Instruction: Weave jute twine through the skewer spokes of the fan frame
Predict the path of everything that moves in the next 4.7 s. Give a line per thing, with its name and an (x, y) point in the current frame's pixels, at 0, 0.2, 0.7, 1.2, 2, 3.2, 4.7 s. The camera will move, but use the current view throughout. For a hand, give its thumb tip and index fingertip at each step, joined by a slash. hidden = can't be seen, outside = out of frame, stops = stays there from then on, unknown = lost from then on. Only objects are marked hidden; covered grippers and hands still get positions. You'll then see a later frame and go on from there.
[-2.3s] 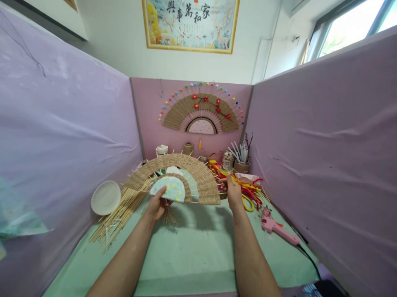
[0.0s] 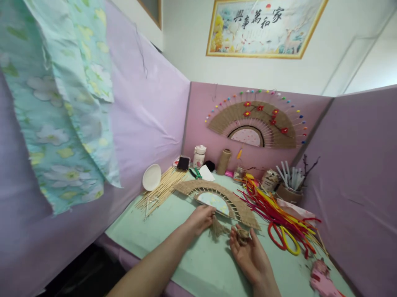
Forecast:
length of jute twine: (243, 235) (240, 236) (245, 231) (236, 226) (220, 224) (221, 225) (210, 230)
left hand: (215, 206)/(215, 205) (220, 225)/(220, 213) (242, 236)/(248, 228) (238, 225)/(235, 223) (220, 216)/(221, 210) (214, 228)/(218, 224) (210, 227)/(208, 222)
right hand: (244, 228)/(239, 225) (243, 229)/(239, 226) (240, 226)/(240, 223) (246, 226)/(245, 222) (251, 230)/(250, 227) (241, 238)/(243, 233) (257, 244)/(250, 235)

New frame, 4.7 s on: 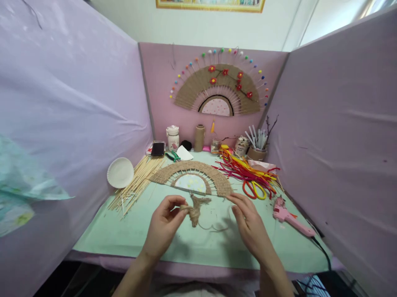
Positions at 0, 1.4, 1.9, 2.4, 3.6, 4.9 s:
length of jute twine: (188, 210) (129, 188) (94, 189) (125, 187) (197, 212) (199, 219)
left hand: (186, 208)/(184, 203) (128, 187)/(121, 188) (94, 193)/(88, 191) (121, 186)/(117, 187) (168, 211)/(169, 217) (200, 213)/(197, 206)
right hand: (231, 207)/(225, 201) (238, 220)/(238, 216) (302, 208)/(305, 218) (216, 217)/(215, 203) (251, 196)/(255, 213) (203, 220)/(205, 226)

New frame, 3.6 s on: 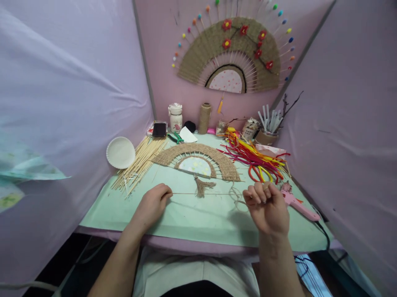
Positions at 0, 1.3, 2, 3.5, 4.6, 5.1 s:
length of jute twine: (202, 194) (203, 202) (206, 197) (262, 208) (254, 195) (254, 195)
left hand: (171, 193)/(173, 199) (207, 197)/(203, 190) (208, 197)/(205, 196) (204, 165)/(208, 161) unknown
right hand: (264, 181)/(266, 199) (210, 203)/(211, 209) (210, 198)/(207, 200) outside (195, 174)/(201, 157) (196, 171)/(203, 149)

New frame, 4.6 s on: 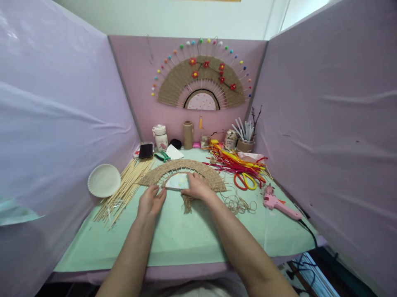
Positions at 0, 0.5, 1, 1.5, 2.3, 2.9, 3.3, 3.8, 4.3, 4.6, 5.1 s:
woven jute fan frame with skewer spokes: (181, 172) (175, 172) (164, 155) (155, 151) (163, 145) (167, 150) (165, 151) (161, 152) (157, 150) (160, 151) (162, 153)
length of jute twine: (237, 204) (237, 204) (236, 202) (216, 192) (220, 193) stops
right hand: (182, 192)/(187, 174) (181, 189)/(186, 166) (203, 165)/(203, 163) (206, 165)/(212, 159) (211, 184)/(209, 170) (223, 159)/(211, 159) (221, 158)/(210, 159) (214, 163)/(211, 166) (211, 165)/(210, 165) (209, 165)/(208, 165) (213, 166)/(211, 167)

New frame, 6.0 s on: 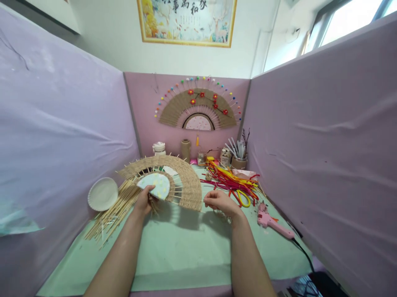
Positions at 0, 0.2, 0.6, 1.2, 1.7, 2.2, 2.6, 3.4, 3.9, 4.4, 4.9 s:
woven jute fan frame with skewer spokes: (164, 175) (166, 176) (168, 177) (166, 176) (164, 181) (164, 183) (165, 184) (166, 188) stops
length of jute twine: (219, 214) (219, 216) (213, 218) (212, 215) (206, 209) (204, 209) (205, 211) (205, 207) (205, 208) (205, 208) (206, 212)
left hand: (156, 186)/(156, 182) (154, 186)/(156, 181) (155, 187)/(157, 182) (154, 185)/(156, 179) (151, 188)/(154, 182) (150, 190)/(153, 186) (149, 190)/(153, 183) (149, 192)/(153, 184) stops
right hand: (204, 199)/(205, 202) (204, 198)/(204, 202) (199, 200)/(201, 200) (200, 191)/(201, 193) (199, 195)/(201, 198) (200, 194)/(201, 197) (199, 194)/(198, 197) (200, 192)/(201, 194) (201, 192)/(201, 194) (204, 189)/(204, 193) (202, 192)/(203, 195)

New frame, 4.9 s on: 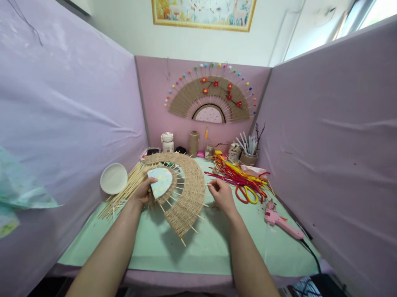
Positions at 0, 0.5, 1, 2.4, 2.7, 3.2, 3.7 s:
woven jute fan frame with skewer spokes: (175, 180) (176, 182) (175, 181) (176, 187) (176, 190) stops
length of jute twine: (213, 204) (215, 203) (215, 202) (211, 200) (213, 199) (212, 197) (212, 195)
left hand: (158, 181)/(162, 174) (159, 182)/(162, 175) (157, 183)/(163, 177) (158, 183)/(164, 180) (157, 184)/(165, 180) (157, 185)/(166, 182) (157, 187)/(167, 183)

